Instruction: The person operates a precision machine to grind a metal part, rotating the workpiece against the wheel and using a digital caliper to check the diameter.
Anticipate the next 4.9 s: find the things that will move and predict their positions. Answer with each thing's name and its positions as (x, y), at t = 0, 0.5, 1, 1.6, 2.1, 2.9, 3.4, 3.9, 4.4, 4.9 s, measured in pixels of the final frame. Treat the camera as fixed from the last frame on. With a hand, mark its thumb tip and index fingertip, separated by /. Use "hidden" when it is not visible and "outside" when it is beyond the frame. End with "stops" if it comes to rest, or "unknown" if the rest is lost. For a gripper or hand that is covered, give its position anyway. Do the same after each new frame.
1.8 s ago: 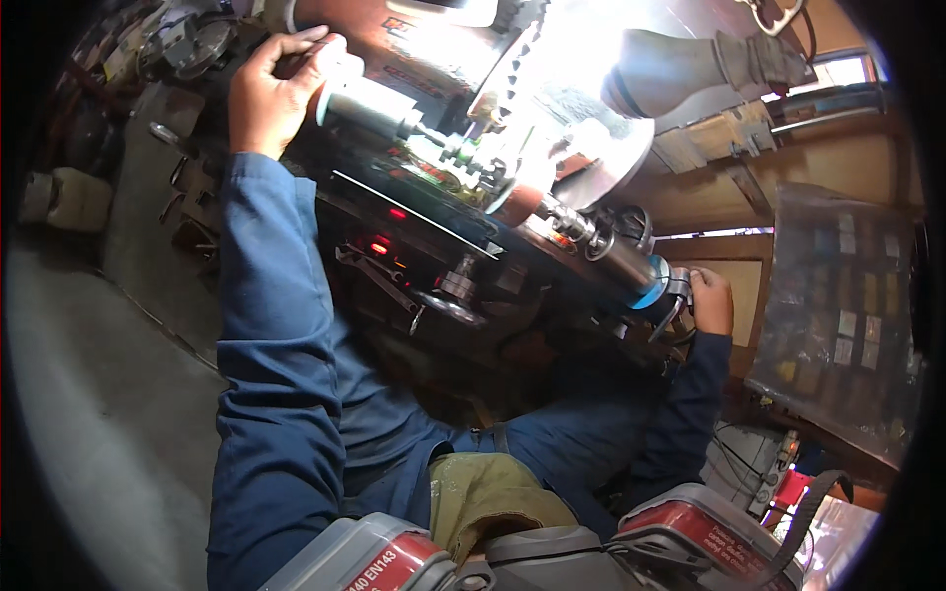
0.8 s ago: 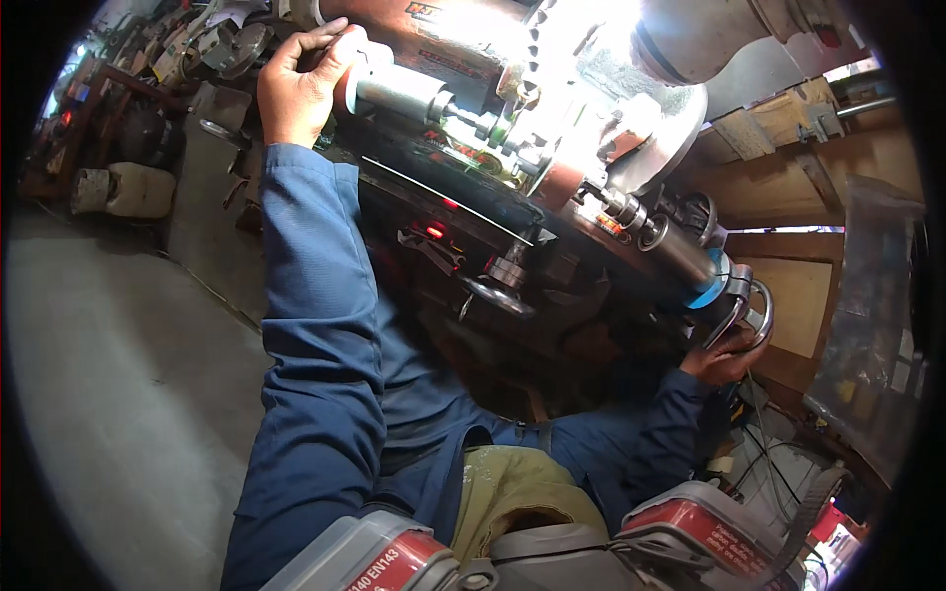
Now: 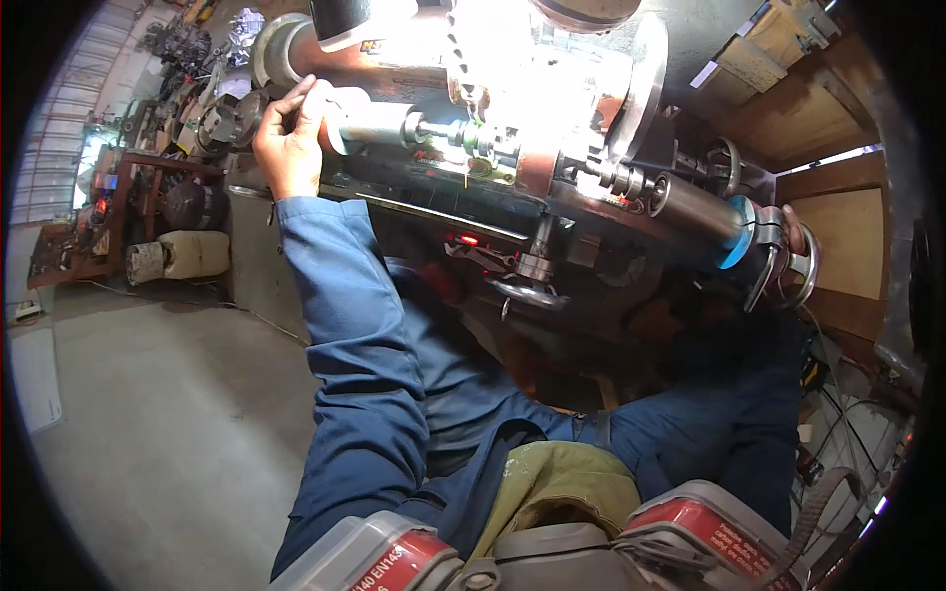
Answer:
left hand: (317, 93)/(312, 91) (309, 96)/(307, 98) (299, 101)/(301, 109) (298, 101)/(298, 105) (297, 102)/(296, 109) (299, 102)/(298, 106) (296, 102)/(296, 107) (300, 97)/(298, 103) (305, 97)/(304, 103) (314, 94)/(310, 98)
right hand: (754, 253)/(751, 235) (770, 293)/(799, 276) (811, 255)/(815, 230) (803, 291)/(816, 272) (808, 263)/(809, 243) (808, 241)/(805, 228) (812, 283)/(817, 266) (792, 306)/(814, 293) (807, 272)/(812, 247) (797, 200)/(793, 217)

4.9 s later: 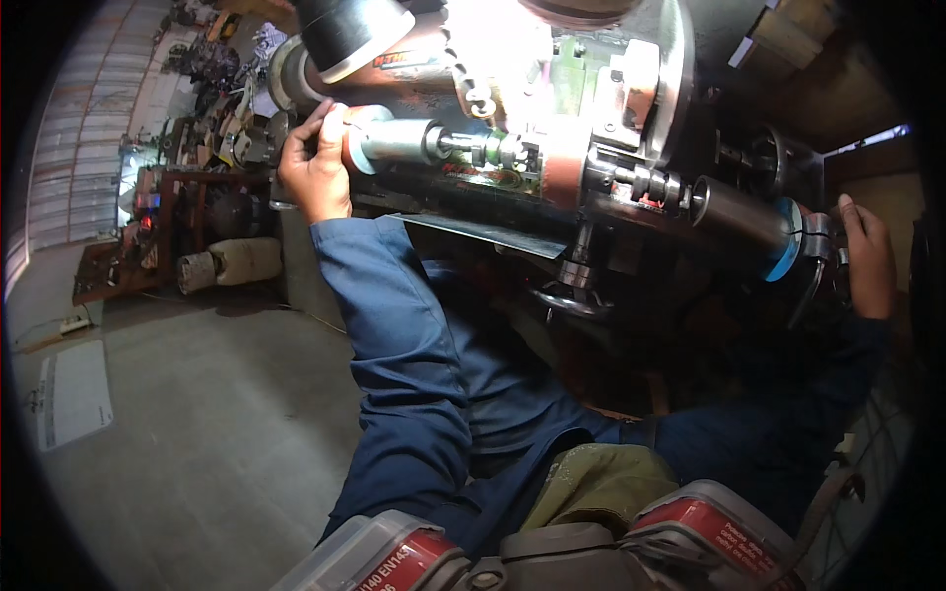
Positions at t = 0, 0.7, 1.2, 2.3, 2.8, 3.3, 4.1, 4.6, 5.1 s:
camshaft in cylindrical grinding fixture: (563, 168) (572, 178) (598, 172) (597, 164) (651, 159) (669, 166) (607, 157) (582, 168) (563, 179)
chrome spindle handwheel: (841, 259) (844, 269) (854, 260) (853, 267) (874, 280) (882, 297) (858, 276) (850, 262) (842, 270)
right hand: (845, 196)/(841, 213) (854, 277)/(874, 258) (862, 233)/(862, 223) (866, 235)/(860, 223) (853, 229)/(848, 231) (861, 213)/(857, 221) (871, 260)/(884, 260) (871, 231)/(871, 213) (854, 282)/(869, 259)

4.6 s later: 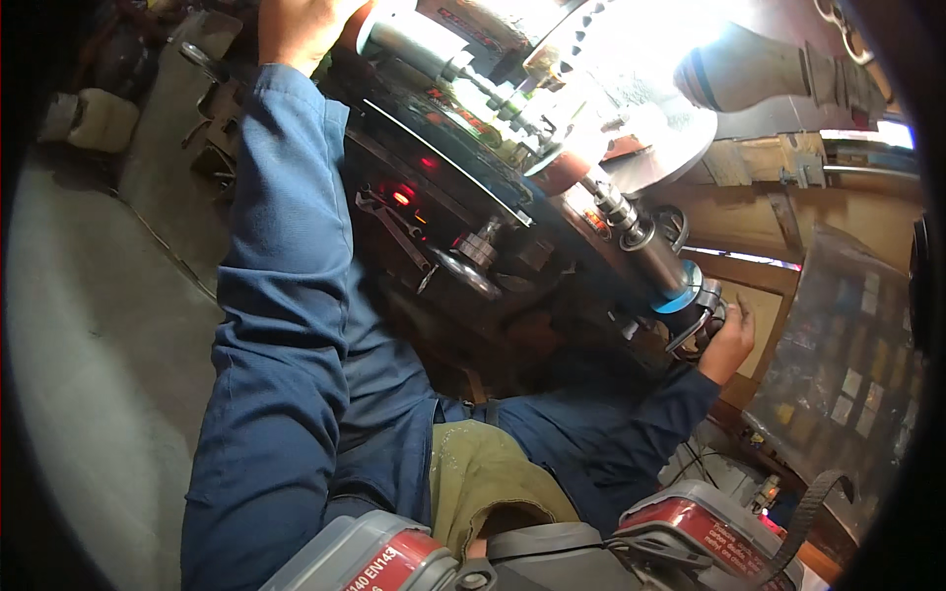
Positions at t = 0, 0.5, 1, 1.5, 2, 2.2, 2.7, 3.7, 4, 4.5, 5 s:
camshaft in cylindrical grinding fixture: (562, 164) (560, 163) (567, 157) (584, 158) (579, 157) (574, 156) (577, 154) (574, 155) (564, 155) (566, 155) (581, 157)
right hand: (738, 310)/(739, 300) (719, 336)/(732, 327) (728, 313)/(730, 305) (707, 353)/(721, 352) (727, 325)/(732, 316) (726, 316)/(728, 307) (727, 314)/(729, 307) (726, 322)/(730, 312) (724, 307)/(724, 299) (725, 308)/(724, 300) (723, 331)/(726, 319)

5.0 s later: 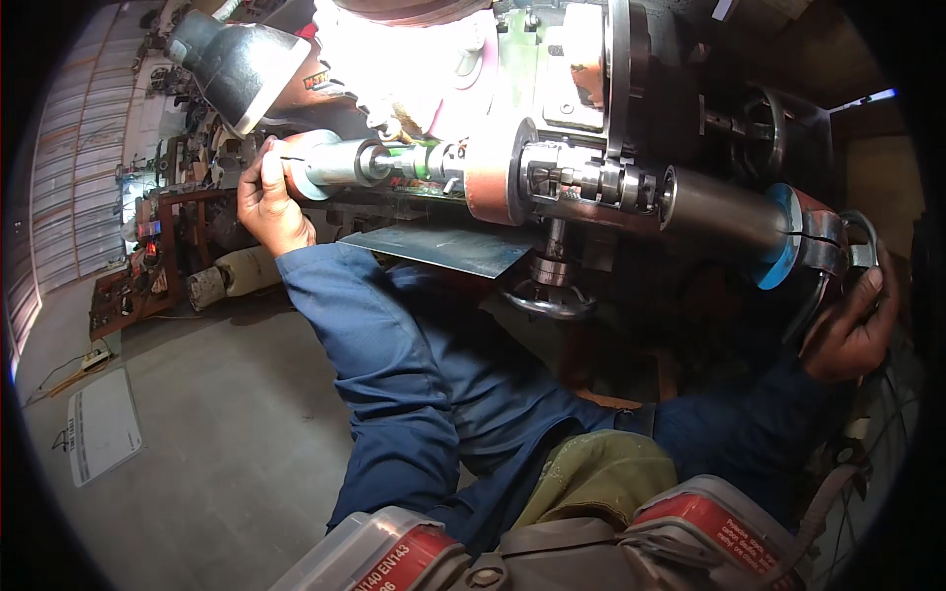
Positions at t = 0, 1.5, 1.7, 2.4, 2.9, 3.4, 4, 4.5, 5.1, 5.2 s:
right hand: (876, 266)/(879, 240) (880, 273)/(881, 250) (878, 278)/(882, 253) (874, 297)/(878, 268) (875, 292)/(879, 262) (856, 329)/(875, 299) (868, 309)/(879, 283) (868, 309)/(880, 285) (864, 314)/(879, 286) (857, 321)/(880, 291)

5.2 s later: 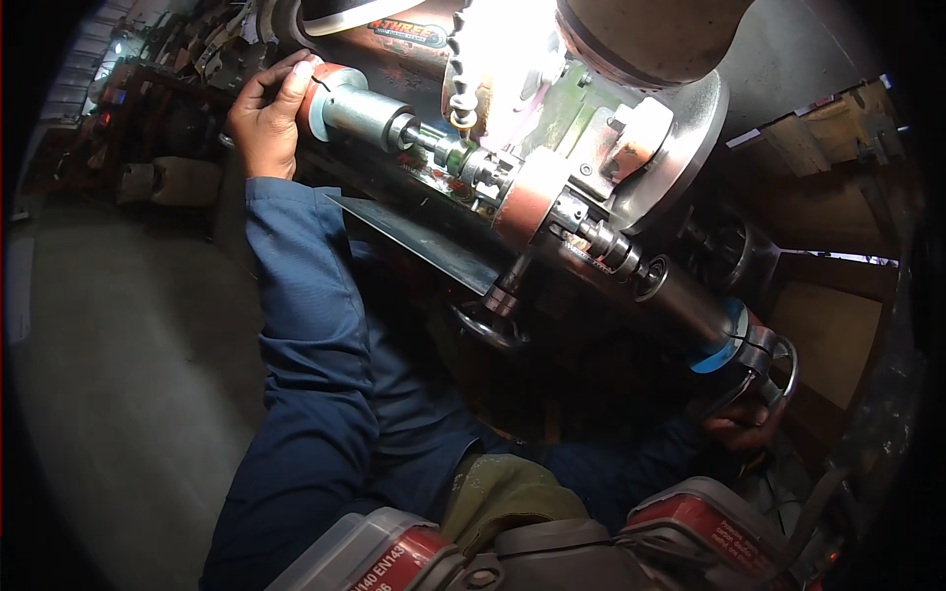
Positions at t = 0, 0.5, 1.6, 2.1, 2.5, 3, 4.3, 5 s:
camshaft in cylindrical grinding fixture: (531, 198) (531, 199) (532, 212) (565, 200) (547, 209) (568, 204) (583, 210) (606, 218)
chrome spindle handwheel: (773, 380) (771, 382) (779, 363) (782, 357) (783, 379) (786, 372) (793, 384) (801, 383)
right hand: (760, 420)/(785, 403) (759, 421)/(782, 405) (795, 343)/(797, 333) (784, 321)/(782, 319) (802, 351)/(802, 337) (805, 341)/(799, 331) (809, 345)/(803, 340) (793, 331)/(790, 330)

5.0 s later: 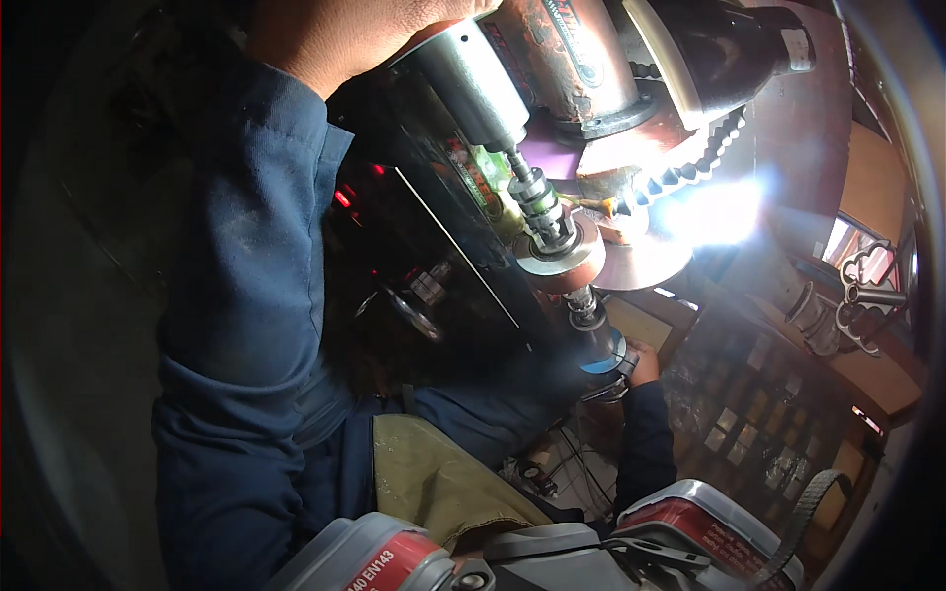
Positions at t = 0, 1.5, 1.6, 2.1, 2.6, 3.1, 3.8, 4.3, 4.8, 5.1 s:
right hand: (619, 341)/(615, 338) (626, 344)/(622, 340) (629, 345)/(624, 342) (631, 384)/(634, 372) (642, 360)/(653, 359) (625, 377)/(635, 370) (629, 364)/(633, 355) (622, 378)/(627, 367) (629, 360)/(629, 351) (629, 367)/(630, 356)

